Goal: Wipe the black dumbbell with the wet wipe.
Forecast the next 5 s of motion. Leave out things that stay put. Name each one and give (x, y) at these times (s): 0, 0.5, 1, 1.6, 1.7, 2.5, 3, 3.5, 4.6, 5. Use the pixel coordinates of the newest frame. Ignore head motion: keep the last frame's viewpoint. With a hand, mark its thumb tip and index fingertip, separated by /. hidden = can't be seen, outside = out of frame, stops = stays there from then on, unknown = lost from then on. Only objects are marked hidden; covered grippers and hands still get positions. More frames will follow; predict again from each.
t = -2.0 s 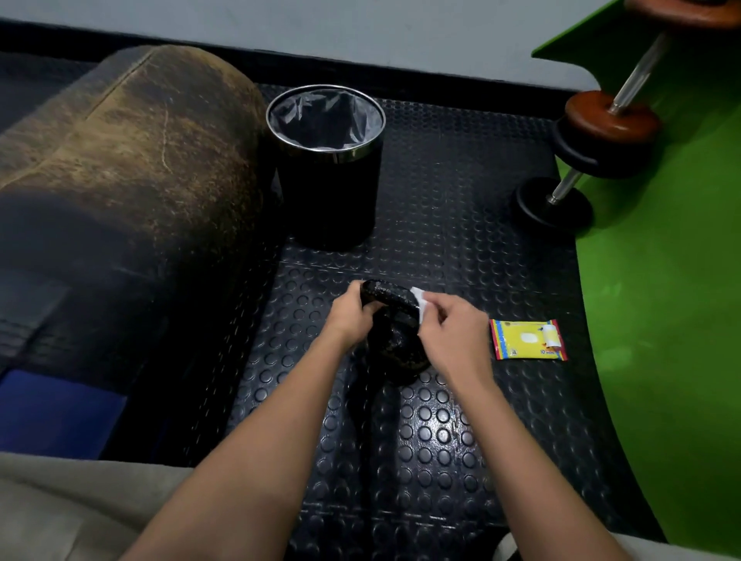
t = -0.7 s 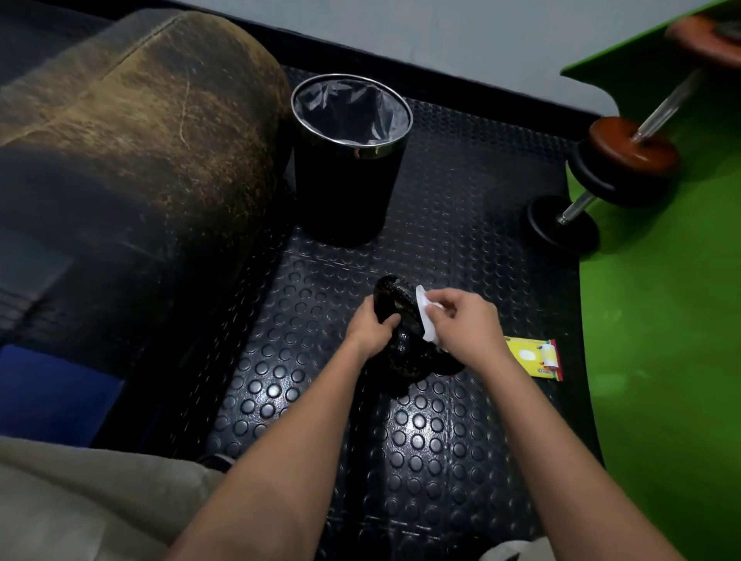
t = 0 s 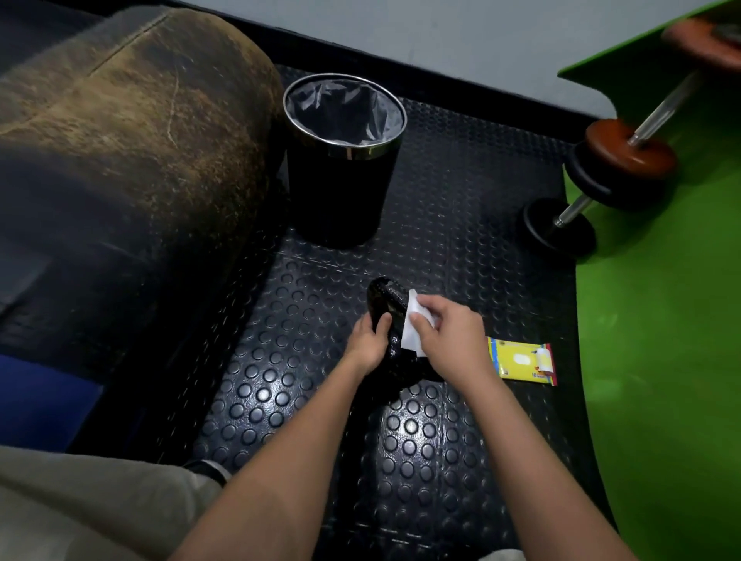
black kettlebell-style dumbbell: (396, 330) (397, 330) (390, 334) (395, 353) (398, 362) (406, 375) (399, 379) (398, 388) (389, 386) (390, 389)
white wet wipe: (415, 323) (426, 335) (417, 345) (419, 375) (420, 389) (428, 379) (420, 370) (438, 399) (404, 358) (405, 374)
left hand: (388, 312)/(377, 308) (389, 317)/(379, 310) (388, 325)/(381, 316) (390, 330)/(388, 333) (392, 338)/(388, 338) (404, 361)/(402, 354) (407, 367)/(398, 353) (388, 373)/(380, 364) (386, 376)/(385, 360) (387, 377)/(383, 359)
right hand: (415, 314)/(417, 297) (428, 325)/(429, 314) (423, 326)/(418, 330) (427, 358)/(420, 361) (429, 371)/(422, 373) (434, 375)/(428, 371) (422, 372)/(424, 349) (445, 384)/(431, 372) (412, 355)/(401, 351) (418, 353)/(403, 358)

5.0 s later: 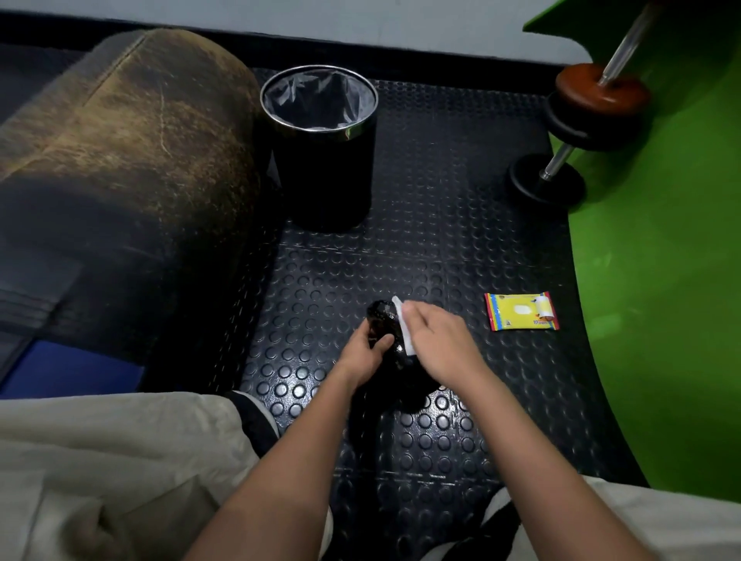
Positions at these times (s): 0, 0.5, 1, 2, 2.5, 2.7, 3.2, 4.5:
white wet wipe: (403, 325) (427, 338) (426, 335) (390, 320) (394, 318) (390, 318) (373, 309) (379, 313)
left hand: (392, 337)/(388, 323) (396, 336)/(391, 323) (397, 338)/(390, 324) (397, 338)/(385, 324) (393, 337)/(386, 333) (392, 339)/(388, 338) (392, 334)/(388, 329) (406, 351)/(389, 341)
right hand: (410, 303)/(400, 312) (441, 346)/(422, 321) (436, 354)/(433, 328) (396, 318)/(388, 302) (403, 320)/(395, 302) (398, 320)/(392, 306) (376, 302)/(373, 296) (381, 307)/(373, 304)

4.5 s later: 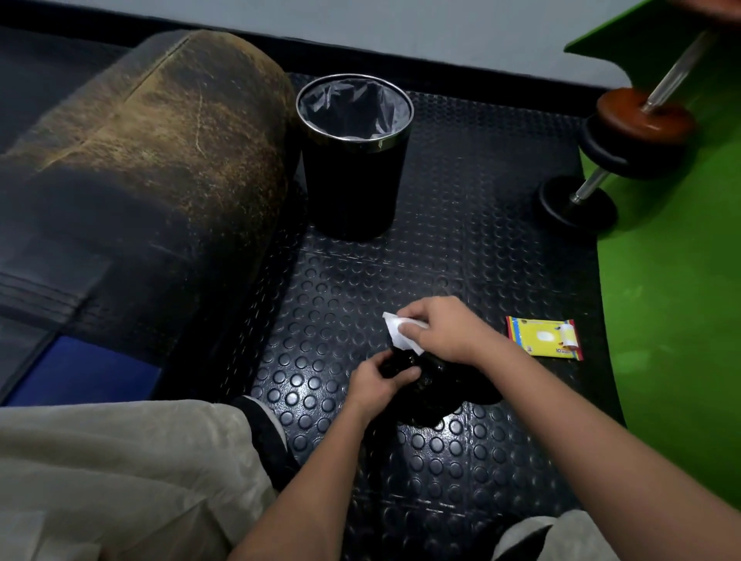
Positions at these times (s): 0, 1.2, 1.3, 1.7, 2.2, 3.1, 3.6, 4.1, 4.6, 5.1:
black kettlebell-style dumbbell: (424, 372) (444, 379) (446, 377) (438, 372) (439, 379) (440, 369) (443, 372) (446, 375) stops
white wet wipe: (402, 331) (425, 336) (408, 328) (406, 317) (426, 348) (391, 315) (383, 347) (390, 351) (397, 356) (396, 332)
left hand: (426, 373)/(407, 359) (425, 331)/(429, 319) (409, 321)/(409, 320) (398, 318)/(409, 339) (428, 322)/(415, 341) (386, 316)/(401, 336) (382, 353)/(394, 352) (391, 329)/(391, 354) (402, 338)/(411, 354) (400, 328)/(400, 337)
right hand: (404, 325)/(396, 321) (471, 390)/(485, 369) (469, 388)/(481, 364) (465, 360)/(463, 350) (456, 355)/(459, 346) (457, 349)/(461, 340) (449, 349)/(456, 334) (467, 332)/(462, 338) (466, 335)/(462, 345) (474, 349)/(465, 368)

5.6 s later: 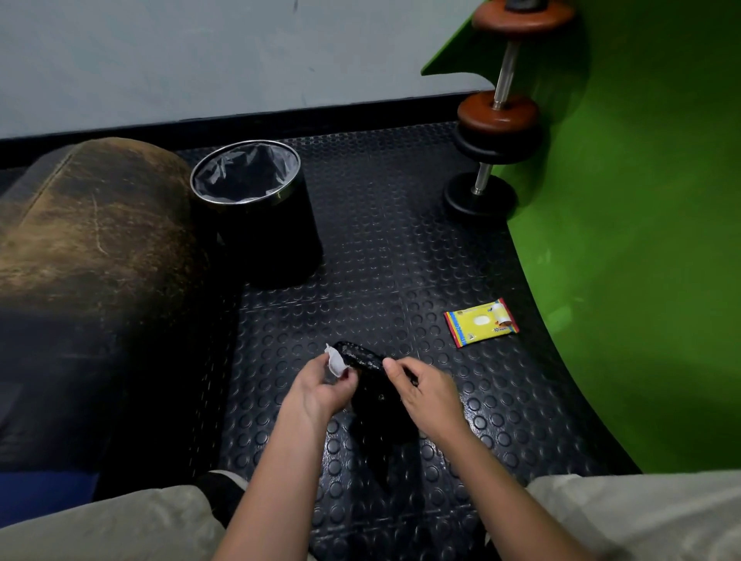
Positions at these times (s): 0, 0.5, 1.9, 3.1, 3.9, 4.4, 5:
black kettlebell-style dumbbell: (379, 385) (380, 385) (383, 387) (382, 392) (387, 396) stops
white wet wipe: (335, 361) (339, 357) (336, 349) (339, 391) (343, 390) (344, 390) (350, 394)
left hand: (340, 349)/(347, 351) (335, 359)/(361, 351) (326, 342)/(346, 356) (350, 367)/(363, 380) (363, 366)/(371, 384) (360, 344)/(366, 380) (361, 344)/(366, 373)
right hand: (388, 359)/(390, 374) (388, 359)/(389, 374) (394, 342)/(402, 369) (398, 343)/(400, 354) stops

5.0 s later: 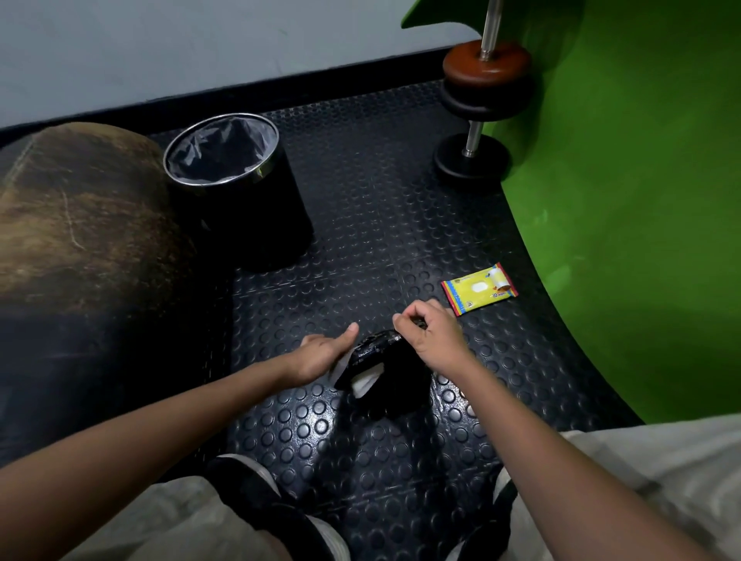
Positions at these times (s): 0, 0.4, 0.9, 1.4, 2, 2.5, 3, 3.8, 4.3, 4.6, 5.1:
white wet wipe: (350, 371) (353, 365) (359, 356) (362, 343) (360, 339) (370, 342) (369, 350) (365, 343) (345, 340) (353, 344) (347, 341)
left hand: (357, 320)/(365, 349) (362, 318)/(371, 348) (358, 352)/(365, 355) (349, 359)/(348, 340) (355, 356)/(348, 329) (364, 352)/(359, 331) (359, 341)/(360, 344) (354, 333)/(349, 358) (339, 334)/(327, 364) (346, 333)/(340, 359) (343, 330)/(326, 366)
right hand: (396, 316)/(402, 327) (394, 314)/(401, 327) (399, 315)/(401, 332) (414, 321)/(411, 345) (420, 324)/(411, 342) (420, 325)/(412, 343) (418, 324)/(407, 337) stops

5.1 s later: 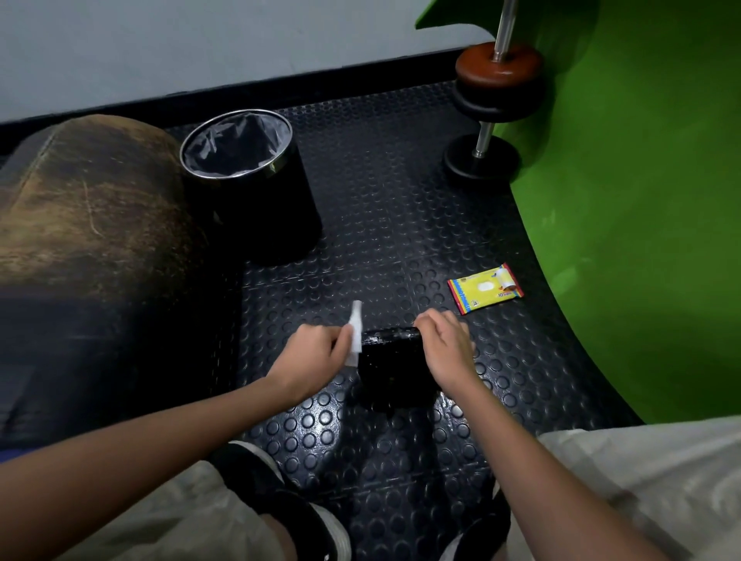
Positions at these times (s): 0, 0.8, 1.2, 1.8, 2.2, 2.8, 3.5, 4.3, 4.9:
white wet wipe: (354, 333) (374, 337) (360, 345) (361, 345) (353, 346) (355, 341) (357, 336) (349, 343) (345, 346)
left hand: (350, 322)/(334, 357) (370, 316)/(344, 344) (362, 320)/(364, 341) (363, 318)/(364, 337) (358, 320)/(350, 348) (359, 322)/(348, 343) (357, 322)/(348, 334) (364, 316)/(347, 331) (363, 316)/(348, 336)

